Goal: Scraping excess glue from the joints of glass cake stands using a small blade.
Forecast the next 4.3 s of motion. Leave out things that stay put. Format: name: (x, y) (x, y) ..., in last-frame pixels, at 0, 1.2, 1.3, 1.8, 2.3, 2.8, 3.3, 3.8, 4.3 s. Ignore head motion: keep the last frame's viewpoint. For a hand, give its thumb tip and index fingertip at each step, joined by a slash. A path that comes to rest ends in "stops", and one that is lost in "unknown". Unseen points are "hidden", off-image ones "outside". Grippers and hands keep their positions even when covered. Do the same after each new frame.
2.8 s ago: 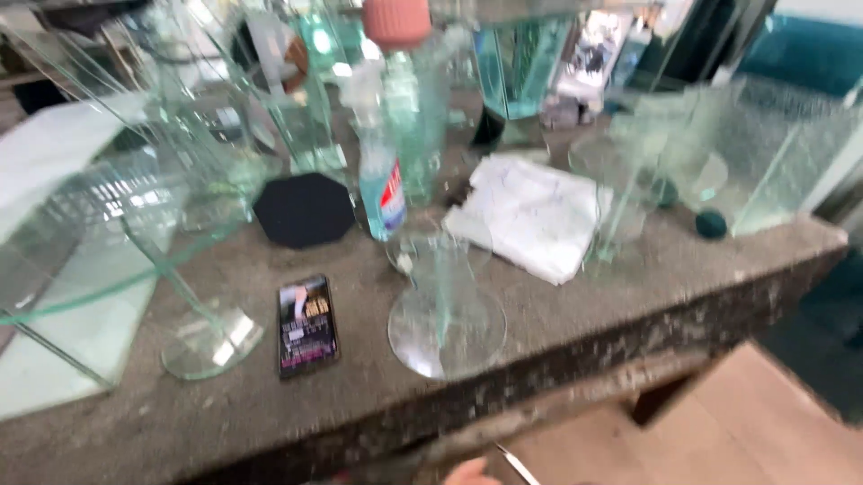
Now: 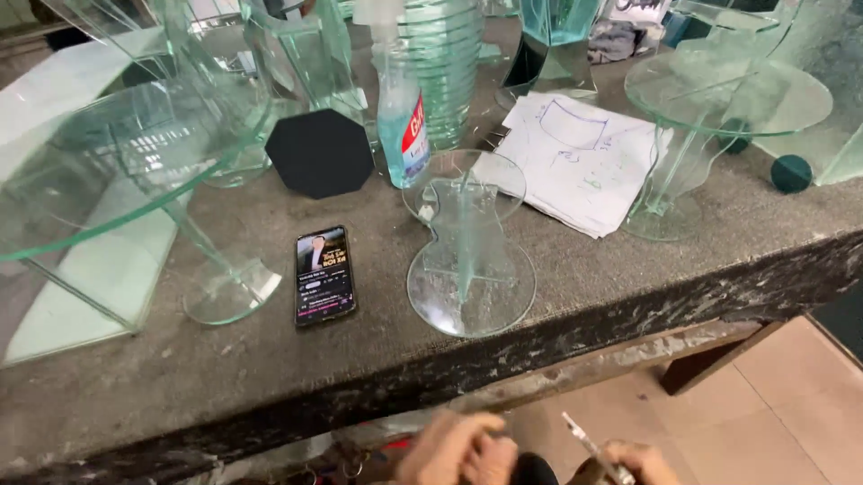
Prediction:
small glass cake stand: (467, 240) (481, 227) (482, 227) (483, 231) (478, 237) (467, 240) (466, 238) (473, 236) (480, 233)
metal utility knife: (599, 454) (503, 286) (507, 286) (514, 288) (534, 303) (526, 301) (505, 284) (543, 300) (512, 281)
left hand: (513, 437)/(506, 430) (462, 262)/(428, 202) (461, 263)/(429, 200) (463, 265)/(424, 200) (458, 265)/(431, 204) (457, 276)/(433, 197) (458, 259)/(428, 214) (460, 260)/(433, 215) (457, 261)/(435, 216)
right hand: (602, 463)/(603, 452) (575, 335)/(507, 282) (579, 344)/(511, 283) (585, 348)/(517, 286) (611, 353)/(533, 296) (603, 352)/(524, 292) (586, 323)/(505, 277) (625, 343)/(541, 291) (595, 368)/(514, 275)

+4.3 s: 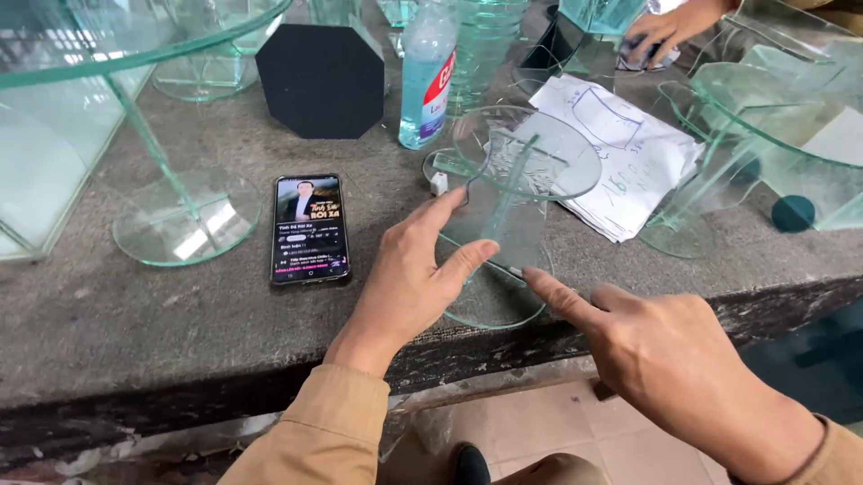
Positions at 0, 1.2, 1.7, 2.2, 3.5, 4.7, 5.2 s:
small glass cake stand: (503, 218) (503, 227) (500, 229) (499, 227) (490, 229) (485, 233) (482, 232)
metal utility knife: (526, 278) (527, 314) (550, 321) (539, 312) (559, 319) (542, 351) (516, 344)
left hand: (492, 245)/(466, 187) (514, 253)/(483, 219) (511, 257)/(486, 219) (510, 257)/(487, 214) (499, 261)/(458, 252) (507, 265)/(466, 249) (507, 268)/(462, 251)
right hand: (599, 383)/(535, 271) (540, 353)/(528, 307) (562, 363)/(550, 311) (561, 355)/(540, 304) (574, 341)/(547, 305) (576, 387)/(521, 334) (541, 405)/(517, 319)

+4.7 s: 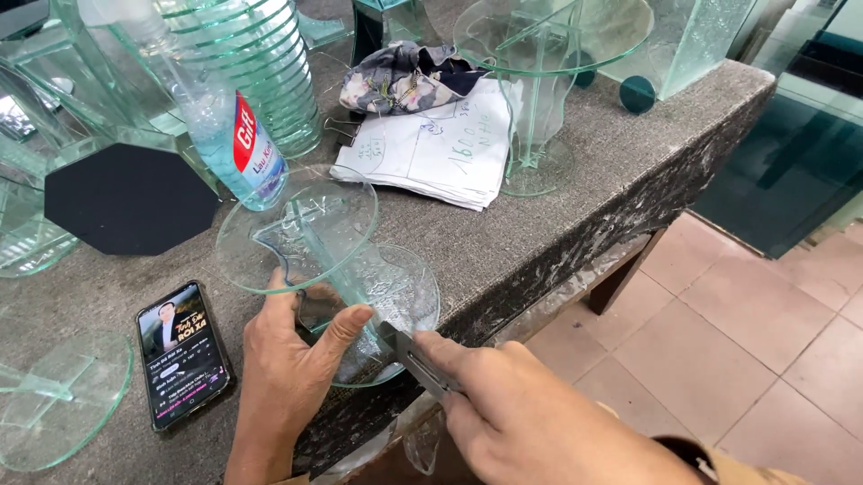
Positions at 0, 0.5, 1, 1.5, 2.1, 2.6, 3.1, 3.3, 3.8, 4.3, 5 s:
small glass cake stand: (337, 279) (335, 278) (337, 278) (336, 278) (334, 278) (333, 280) (326, 283) (310, 289) (306, 293) (323, 282) (333, 283)
metal utility knife: (426, 370) (412, 368) (401, 347) (406, 352) (393, 355) (405, 353) (388, 353) (376, 344) (376, 352) (403, 329) (396, 335)
left hand: (363, 304)/(336, 297) (364, 306)/(335, 299) (356, 306)/(336, 298) (359, 310)/(336, 294) (355, 310)/(334, 294) (359, 310)/(334, 304) (349, 313)/(332, 307) (336, 323)/(310, 329) (334, 322)/(277, 356) (349, 312)/(331, 316) (355, 308)/(326, 295)
right hand: (461, 394)/(407, 360) (447, 420)/(411, 339) (431, 394)/(397, 338) (432, 389)/(402, 317) (420, 450)/(394, 349) (456, 418)/(406, 341) (397, 431)/(393, 351) (371, 423)/(383, 349) (376, 421)/(384, 350) (418, 422)/(411, 323) (441, 410)/(405, 328)

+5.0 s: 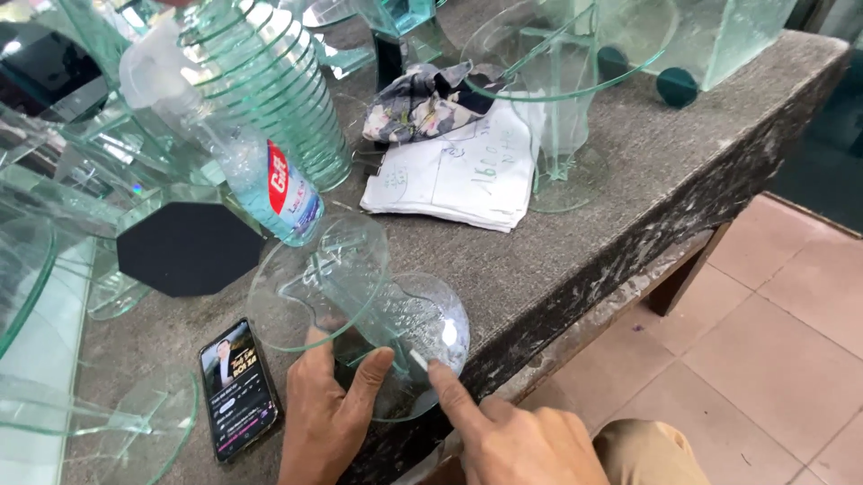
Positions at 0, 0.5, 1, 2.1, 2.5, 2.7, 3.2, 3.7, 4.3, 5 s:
metal utility knife: (426, 366) (437, 371) (480, 340) (502, 358) (486, 361) (496, 343) (486, 367) (485, 345) (485, 344) (468, 360)
left hand: (383, 343)/(357, 329) (381, 346)/(356, 325) (383, 347)/(370, 329) (397, 346)/(362, 355) (396, 347)/(360, 347) (399, 349)/(365, 344) (393, 351)/(367, 337) stops
right hand: (475, 443)/(435, 358) (497, 436)/(443, 353) (529, 388)/(483, 327) (517, 401)/(481, 345) (510, 398)/(481, 348) (518, 388)/(492, 339) (511, 401)/(483, 359) (512, 393)/(479, 342) (512, 397)/(464, 340) (491, 396)/(465, 347)

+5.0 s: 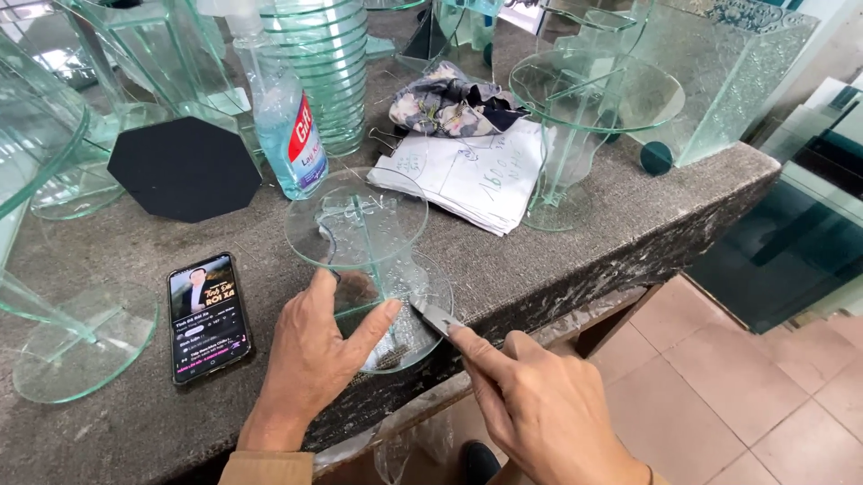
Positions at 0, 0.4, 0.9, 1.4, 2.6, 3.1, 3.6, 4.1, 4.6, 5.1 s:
metal utility knife: (456, 333) (439, 339) (439, 340) (454, 366) (422, 340) (424, 339) (439, 320) (424, 328) (462, 342) (426, 354)
left hand: (392, 306)/(363, 293) (393, 305)/(362, 291) (391, 299)/(362, 289) (391, 297)/(370, 292) (378, 301)/(332, 320) (379, 305)/(338, 316) (382, 300)/(344, 314) (386, 299)/(359, 297) (387, 299)/(362, 302) (388, 299)/(343, 318)
right hand: (470, 366)/(454, 321) (456, 372)/(437, 331) (464, 370)/(447, 330) (479, 416)/(460, 346) (466, 427)/(424, 335) (459, 419)/(426, 329) (469, 395)/(434, 319) (459, 390)/(435, 322) (486, 382)/(460, 319) (458, 440)/(436, 349)

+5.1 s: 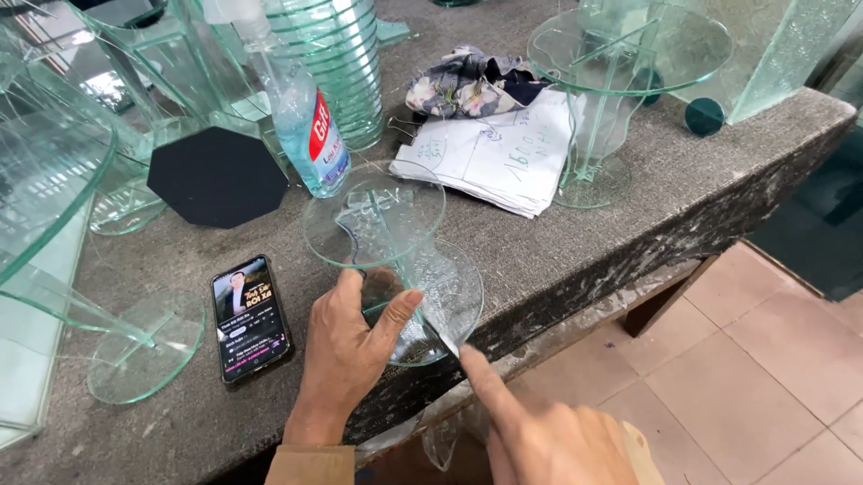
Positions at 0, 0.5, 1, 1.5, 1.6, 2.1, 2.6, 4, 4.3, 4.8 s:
small glass cake stand: (396, 265) (397, 271) (400, 269) (402, 268) (401, 269) (393, 253) (392, 253) (387, 247) (389, 247) (396, 244)
metal utility knife: (456, 350) (470, 339) (491, 322) (500, 311) (499, 321) (483, 292) (474, 309) (468, 291) (466, 285) (482, 277)
left hand: (413, 298)/(371, 318) (417, 302)/(385, 301) (421, 299)/(399, 251) (419, 298)/(387, 249) (420, 296)/(393, 247) (404, 280)/(349, 219) (399, 279)/(342, 211) (392, 273)/(351, 212) (394, 273)/(355, 215) (398, 278)/(353, 231)
right hand: (494, 438)/(466, 344) (563, 369)/(472, 327) (521, 350)/(476, 319) (518, 333)/(476, 310) (519, 336)/(477, 314) (515, 301)/(481, 285) (504, 311)/(461, 294) (488, 312)/(466, 286) (486, 304)/(468, 282) (503, 298)/(484, 272)

